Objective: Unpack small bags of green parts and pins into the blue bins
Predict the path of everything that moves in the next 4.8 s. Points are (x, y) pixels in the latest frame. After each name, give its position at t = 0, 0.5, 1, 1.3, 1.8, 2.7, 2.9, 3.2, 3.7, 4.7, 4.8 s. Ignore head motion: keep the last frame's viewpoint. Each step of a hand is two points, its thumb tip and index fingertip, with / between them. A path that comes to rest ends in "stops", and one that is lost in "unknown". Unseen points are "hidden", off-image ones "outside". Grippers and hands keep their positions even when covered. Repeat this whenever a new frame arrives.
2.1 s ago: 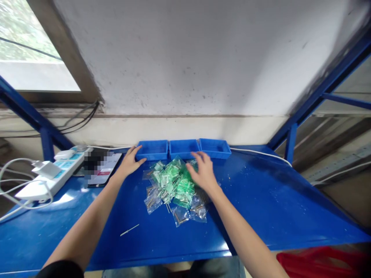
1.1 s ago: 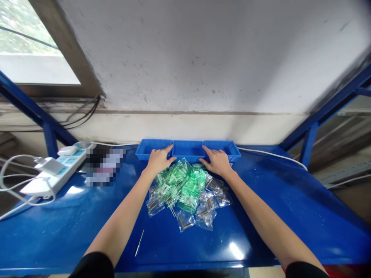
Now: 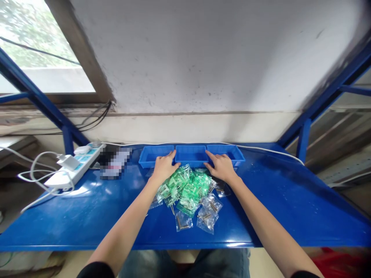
small bag of green parts: hidden hidden hidden hidden hidden hidden hidden hidden (163, 159) (196, 157) (196, 158)
loose thin metal pin: (142, 220) (142, 220) (142, 220) (142, 222) (158, 207) stops
left hand: (179, 162)/(176, 150) (177, 161)/(171, 146) (174, 161)/(170, 148) (155, 216)/(143, 193) (151, 166)/(144, 158) (149, 158)/(151, 156) (144, 157)/(146, 153) (148, 164)/(150, 160) (163, 160)/(164, 159) (177, 162)/(174, 153) (177, 162)/(175, 153)
right hand: (205, 162)/(206, 151) (204, 160)/(204, 149) (204, 160)/(204, 149) (203, 162)/(203, 150) (203, 164)/(209, 150) (205, 161)/(207, 154) (204, 161)/(207, 154) (202, 163)/(204, 156) (183, 162)/(181, 160) (198, 159)/(195, 153) (197, 159)/(194, 153)

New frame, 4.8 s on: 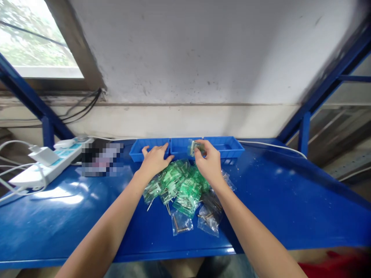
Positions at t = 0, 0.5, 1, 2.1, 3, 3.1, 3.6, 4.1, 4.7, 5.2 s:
small bag of green parts: (196, 148) (179, 154) (186, 151) (179, 152) (182, 160) (181, 162) (181, 165) (182, 165) (184, 163) (183, 167)
left hand: (174, 156)/(171, 146) (173, 151)/(176, 154) (183, 164)/(185, 164) (172, 157)/(173, 156) (176, 162)/(177, 159) (175, 161)/(177, 159) (177, 164)/(181, 158) (170, 159)/(179, 155) (173, 159)/(183, 154) (169, 163)/(180, 155)
right hand: (196, 148)/(193, 143) (184, 161)/(179, 159) (188, 150)/(182, 157) (185, 157)/(186, 147) (185, 158)/(186, 150) (185, 158)/(185, 151) (187, 158)/(186, 147) (186, 160)/(188, 148) (187, 159)/(186, 150) (184, 158)/(183, 150)

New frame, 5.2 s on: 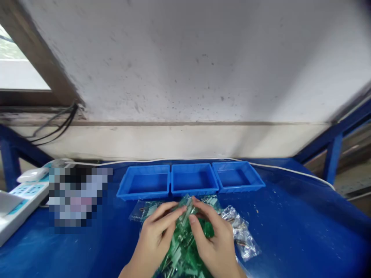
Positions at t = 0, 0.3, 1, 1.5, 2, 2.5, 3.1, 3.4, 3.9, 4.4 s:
small bag of green parts: (188, 207) (188, 201) (189, 200) (150, 171) (141, 184) stops
small bag of green parts: hidden hidden hidden hidden hidden hidden hidden (154, 213) (173, 209) (168, 175)
left hand: (172, 218)/(186, 208) (174, 222)/(187, 217) (182, 243)/(190, 233) (149, 201)/(148, 188) (152, 221)/(162, 214) (162, 232)/(170, 236) (162, 214)/(164, 207) (159, 216)/(163, 204) (174, 220)/(183, 215) (138, 175)/(158, 179)
right hand: (194, 218)/(191, 203) (197, 215)/(197, 198) (200, 232)/(189, 222) (199, 226)/(191, 210) (209, 236)/(200, 233) (198, 256)/(191, 232) (209, 250)/(198, 243) (208, 254)/(199, 250) (204, 247)/(198, 224) (180, 178)/(170, 179)

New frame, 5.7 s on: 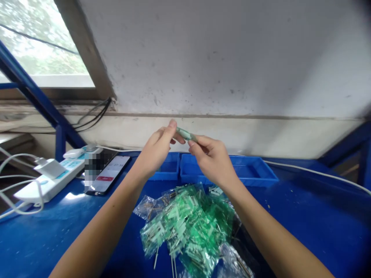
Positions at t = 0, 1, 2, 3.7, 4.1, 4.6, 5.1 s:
small bag of green parts: (185, 134) (185, 135) (196, 128) hidden hidden hidden hidden
small bag of green parts: hidden hidden hidden hidden hidden (203, 208) (183, 178)
left hand: (174, 120)/(183, 141) (185, 138)/(189, 139) (185, 138)/(194, 135) outside/(132, 240) (159, 208)/(171, 206) (196, 218)/(204, 217) (179, 191)/(179, 192)
right hand: (191, 141)/(181, 145) (194, 142)/(189, 135) (210, 130)/(197, 132) (182, 225)/(179, 221) (206, 214)/(197, 205) (217, 213)/(214, 206) (189, 210)/(186, 202)

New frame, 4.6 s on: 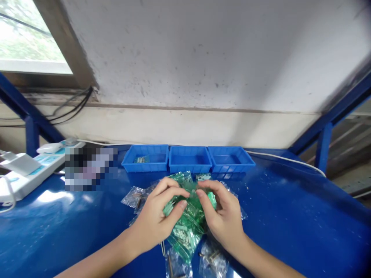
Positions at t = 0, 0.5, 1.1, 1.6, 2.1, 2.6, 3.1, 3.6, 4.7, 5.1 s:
small bag of green parts: (190, 193) (171, 168) (187, 192) (194, 196) (186, 190) (152, 156) (155, 159) stops
small clear bag of metal pins: (133, 197) (133, 197) (133, 197) (133, 197) (133, 197) (133, 197) (133, 197) (129, 202) (190, 197) (185, 206)
left hand: (183, 200)/(190, 199) (167, 178)/(167, 178) (175, 189)/(183, 194) (177, 204)/(188, 206) (176, 193)/(179, 201) (148, 164)/(148, 155) (137, 194)/(143, 188) (134, 194)/(136, 192) (174, 215)/(176, 209) (181, 207)/(179, 217)
right hand: (201, 194)/(199, 188) (175, 192)/(173, 186) (202, 200)/(198, 200) (201, 199)/(194, 204) (201, 209)/(181, 198) (194, 207)/(185, 201) (197, 200)/(189, 194) (195, 204)/(186, 200) (195, 200)/(196, 185) (200, 209)/(188, 215)

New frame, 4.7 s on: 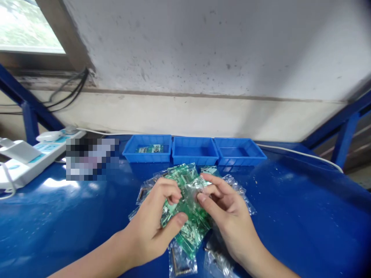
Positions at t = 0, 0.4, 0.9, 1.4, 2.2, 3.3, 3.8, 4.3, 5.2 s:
small clear bag of metal pins: (195, 191) (190, 201) (189, 209) (190, 200) (185, 198) (184, 199) (190, 207) (209, 189) (197, 152)
left hand: (177, 209)/(179, 203) (185, 201)/(182, 211) (174, 212)/(190, 221) (181, 195)/(185, 207) (178, 200)/(185, 206) (180, 193)/(179, 204) (174, 203)/(185, 205) (174, 199)/(183, 182) (172, 191)/(174, 173)
right hand: (201, 194)/(201, 178) (206, 204)/(193, 210) (195, 203)/(193, 185) (201, 211)/(190, 217) (198, 206)/(189, 198) (199, 215)/(190, 203) (198, 210)/(209, 230) (218, 200)/(214, 195) (203, 189)/(198, 182)

